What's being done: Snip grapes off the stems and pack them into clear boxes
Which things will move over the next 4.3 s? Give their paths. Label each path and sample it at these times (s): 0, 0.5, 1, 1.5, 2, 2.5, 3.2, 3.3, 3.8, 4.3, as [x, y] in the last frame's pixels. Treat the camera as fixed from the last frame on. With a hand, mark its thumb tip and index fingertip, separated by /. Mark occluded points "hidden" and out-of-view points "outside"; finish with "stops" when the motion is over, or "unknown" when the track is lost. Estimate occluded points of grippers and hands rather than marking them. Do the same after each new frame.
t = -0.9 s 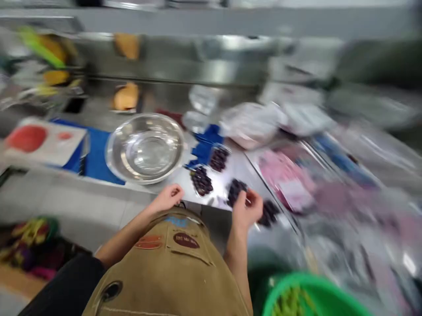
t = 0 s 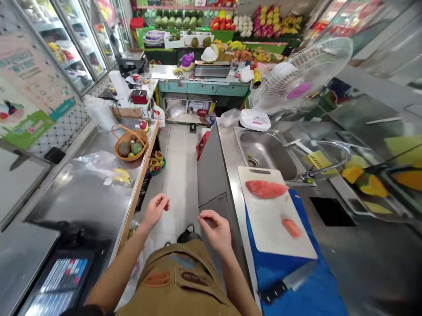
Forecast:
clear plastic box of dark grapes: hidden hidden hidden hidden [228, 69] [228, 69] [233, 61] [238, 53] [231, 64] [203, 92]
left hand: [171, 197]/[168, 204] [186, 123]/[184, 132] [196, 92]/[193, 100] [202, 73]/[199, 79] [211, 51]/[210, 53] [227, 62]/[226, 63] [229, 60]/[228, 61] [232, 51]/[232, 53] [233, 57]/[235, 61] [211, 88]/[212, 87]
right hand: [199, 217]/[199, 219] [209, 110]/[210, 114] [214, 73]/[215, 77] [223, 80]/[224, 86] [231, 64]/[230, 70] [226, 69]/[223, 76] [223, 69]/[220, 78] [224, 69]/[222, 78] [224, 56]/[229, 64] [201, 83]/[200, 90]

